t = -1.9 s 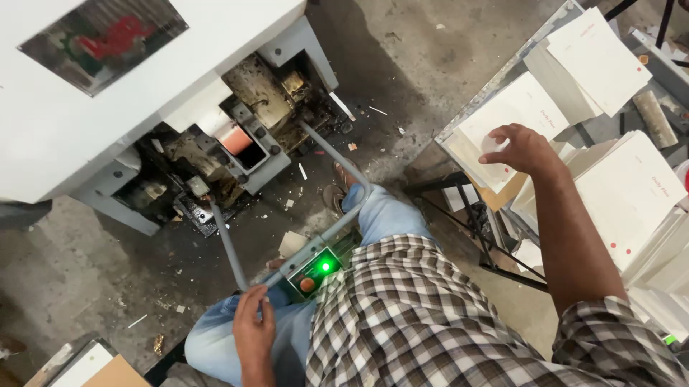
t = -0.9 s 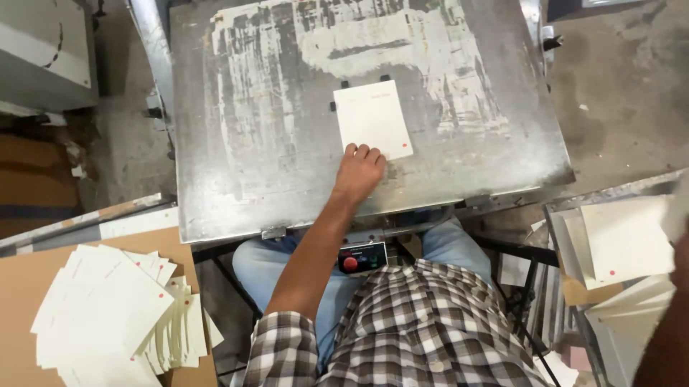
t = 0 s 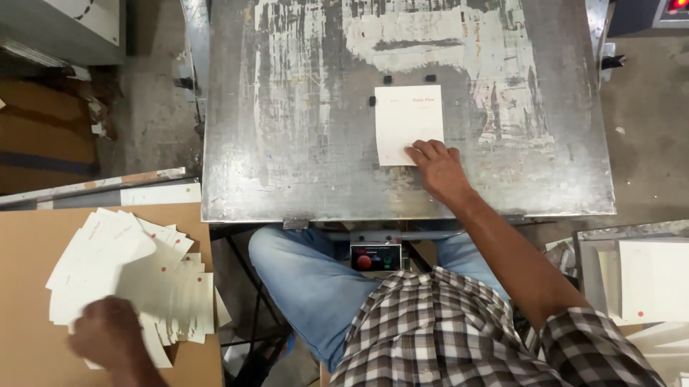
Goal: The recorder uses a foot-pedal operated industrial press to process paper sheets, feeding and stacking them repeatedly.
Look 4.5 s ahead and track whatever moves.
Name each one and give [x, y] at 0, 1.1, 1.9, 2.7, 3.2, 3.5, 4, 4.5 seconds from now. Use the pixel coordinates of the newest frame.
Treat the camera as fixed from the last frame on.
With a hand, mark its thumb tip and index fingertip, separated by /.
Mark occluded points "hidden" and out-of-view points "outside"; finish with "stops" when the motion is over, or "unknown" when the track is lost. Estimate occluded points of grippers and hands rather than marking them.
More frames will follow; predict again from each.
white printed paper sheet: [105, 263] [121, 267] [121, 267] [121, 267] [121, 267] [121, 267] [121, 267] hidden
white printed paper sheet: [409, 126] [401, 136] hidden hidden hidden [429, 132] [355, 150] [95, 275]
white printed paper sheet: [658, 279] [658, 279] [658, 279] [664, 266] [681, 274] [585, 222] [448, 148] [405, 129]
left hand: [103, 310]/[110, 315] [234, 283]/[226, 274] [363, 253]/[370, 244] [359, 250]/[364, 242] [407, 171]/[409, 164] [405, 170]/[405, 150] [281, 143]/[280, 147] [75, 358]/[82, 359]
right hand: [427, 170]/[410, 150] [402, 180]/[406, 140] [572, 243]/[594, 234] [600, 277]/[622, 264] [643, 288]/[641, 277] unknown

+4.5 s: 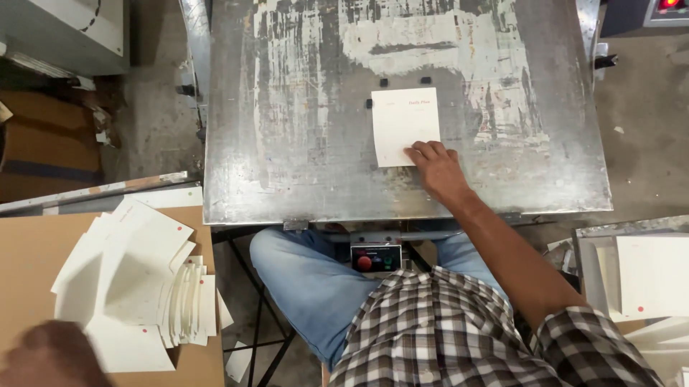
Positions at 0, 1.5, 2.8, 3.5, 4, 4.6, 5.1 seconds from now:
white printed paper sheet: [104, 274] [189, 312] [189, 312] [189, 312] [189, 312] hidden hidden
white printed paper sheet: [406, 128] [414, 74] hidden [413, 100] [402, 124] [93, 284] [116, 300]
white printed paper sheet: [656, 275] [656, 275] [678, 263] outside [535, 127] [411, 127] [408, 126]
left hand: [83, 359]/[90, 360] [275, 262]/[269, 251] [341, 248]/[345, 239] [410, 147]/[404, 125] [362, 142]/[362, 144] [62, 348]/[68, 357] [163, 304]/[158, 307]
right hand: [426, 168]/[411, 150] [407, 109]/[420, 69] [606, 274]/[628, 262] [675, 276]/[671, 274] [539, 188]/[538, 165] [430, 169]/[415, 150] [427, 166]/[413, 149]

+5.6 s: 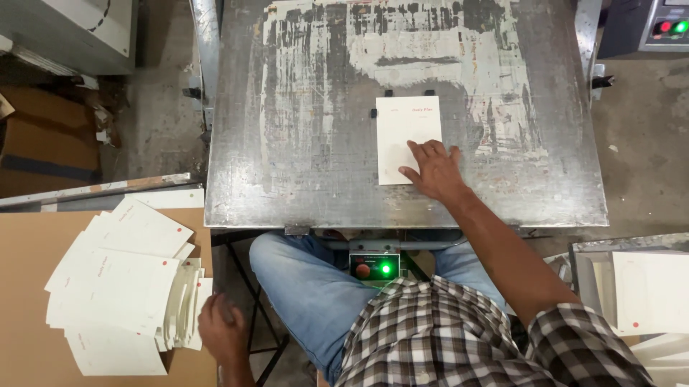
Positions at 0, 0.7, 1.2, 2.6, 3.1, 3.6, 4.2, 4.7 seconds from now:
white printed paper sheet: [409, 140] hidden hidden [411, 138] [349, 139] [101, 283] [118, 297] [119, 304]
white printed paper sheet: [652, 292] [652, 292] [670, 278] outside [498, 140] [409, 136] [407, 138] [406, 141]
left hand: [229, 304]/[220, 296] [321, 256]/[323, 248] [334, 261]/[339, 253] [407, 180]/[408, 166] [297, 140]/[300, 139] [87, 331]/[92, 335] [174, 311]/[166, 312] [237, 302]/[229, 290]
right hand: [402, 170]/[412, 143] [490, 173]/[495, 163] [592, 284]/[634, 281] outside [511, 190]/[507, 169] [425, 179]/[411, 159] [419, 179]/[409, 158] [401, 182]/[409, 147]

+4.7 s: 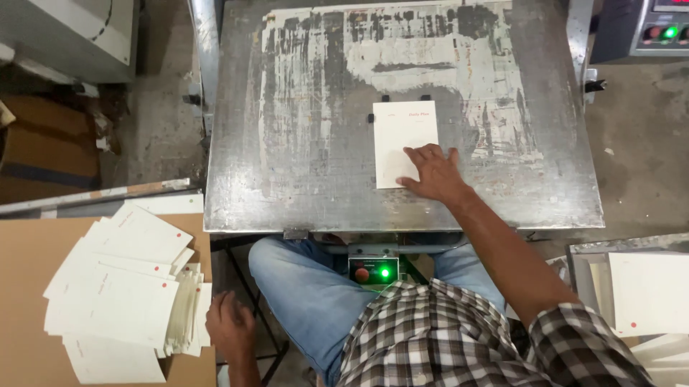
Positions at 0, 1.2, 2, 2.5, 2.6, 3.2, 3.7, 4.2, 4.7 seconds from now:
white printed paper sheet: [406, 144] hidden hidden [415, 145] [418, 147] [77, 234] [121, 306] [125, 302] [125, 309]
white printed paper sheet: [651, 293] [682, 287] [679, 286] outside [663, 180] [412, 154] [408, 146] [407, 147] [406, 154]
left hand: [238, 304]/[230, 292] [324, 264]/[327, 254] [378, 208]/[385, 198] [397, 183]/[403, 177] [398, 187]/[402, 183] [37, 303]/[50, 302] [170, 324]/[174, 330] [184, 319]/[176, 318] [239, 294]/[232, 286]
right hand: [401, 184]/[408, 150] [599, 293]/[630, 284] [647, 305]/[651, 297] outside [665, 236]/[674, 238] [429, 197]/[415, 176] [425, 186]/[411, 169] [414, 196]/[412, 167] [401, 158]/[412, 136]

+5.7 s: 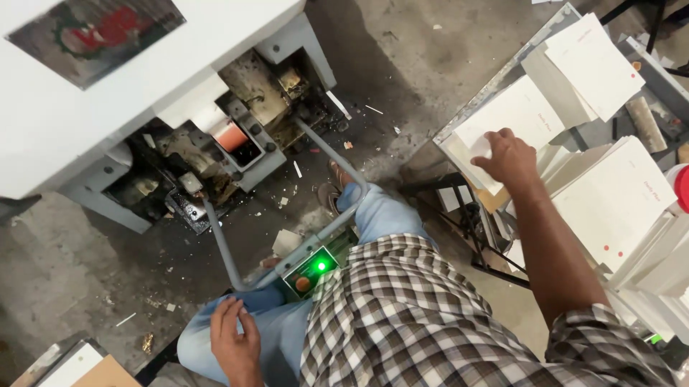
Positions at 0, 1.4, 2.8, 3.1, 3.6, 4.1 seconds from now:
white printed paper sheet: hidden [238, 149] outside outside outside outside
white printed paper sheet: [511, 124] [511, 79] [209, 170] [212, 169] [216, 174] hidden
left hand: [241, 310]/[238, 302] [270, 191]/[256, 174] outside outside outside [212, 337]/[205, 330]
right hand: [471, 163]/[489, 137] [541, 96]/[557, 87] [282, 175]/[261, 169] [283, 173]/[262, 169] [246, 180]/[244, 147] [305, 146]/[304, 134]

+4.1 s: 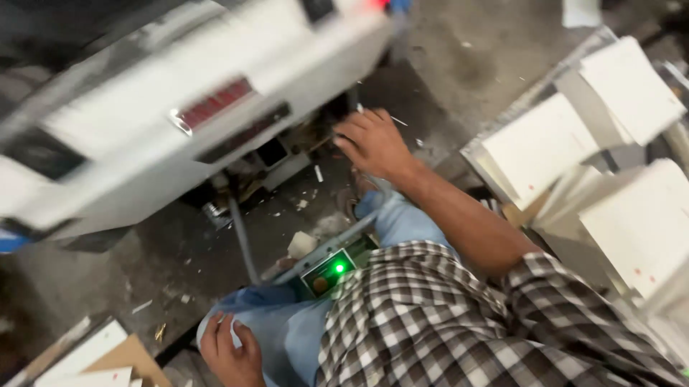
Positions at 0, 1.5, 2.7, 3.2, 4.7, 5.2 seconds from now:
white printed paper sheet: [538, 148] [546, 138] [278, 151] [267, 147] hidden hidden
left hand: [234, 322]/[228, 315] [265, 246]/[266, 234] outside outside unknown
right hand: [339, 143]/[338, 131] [521, 174]/[522, 164] [322, 179]/[299, 168] [310, 172]/[290, 163] [445, 170]/[449, 151] [499, 179]/[515, 159]

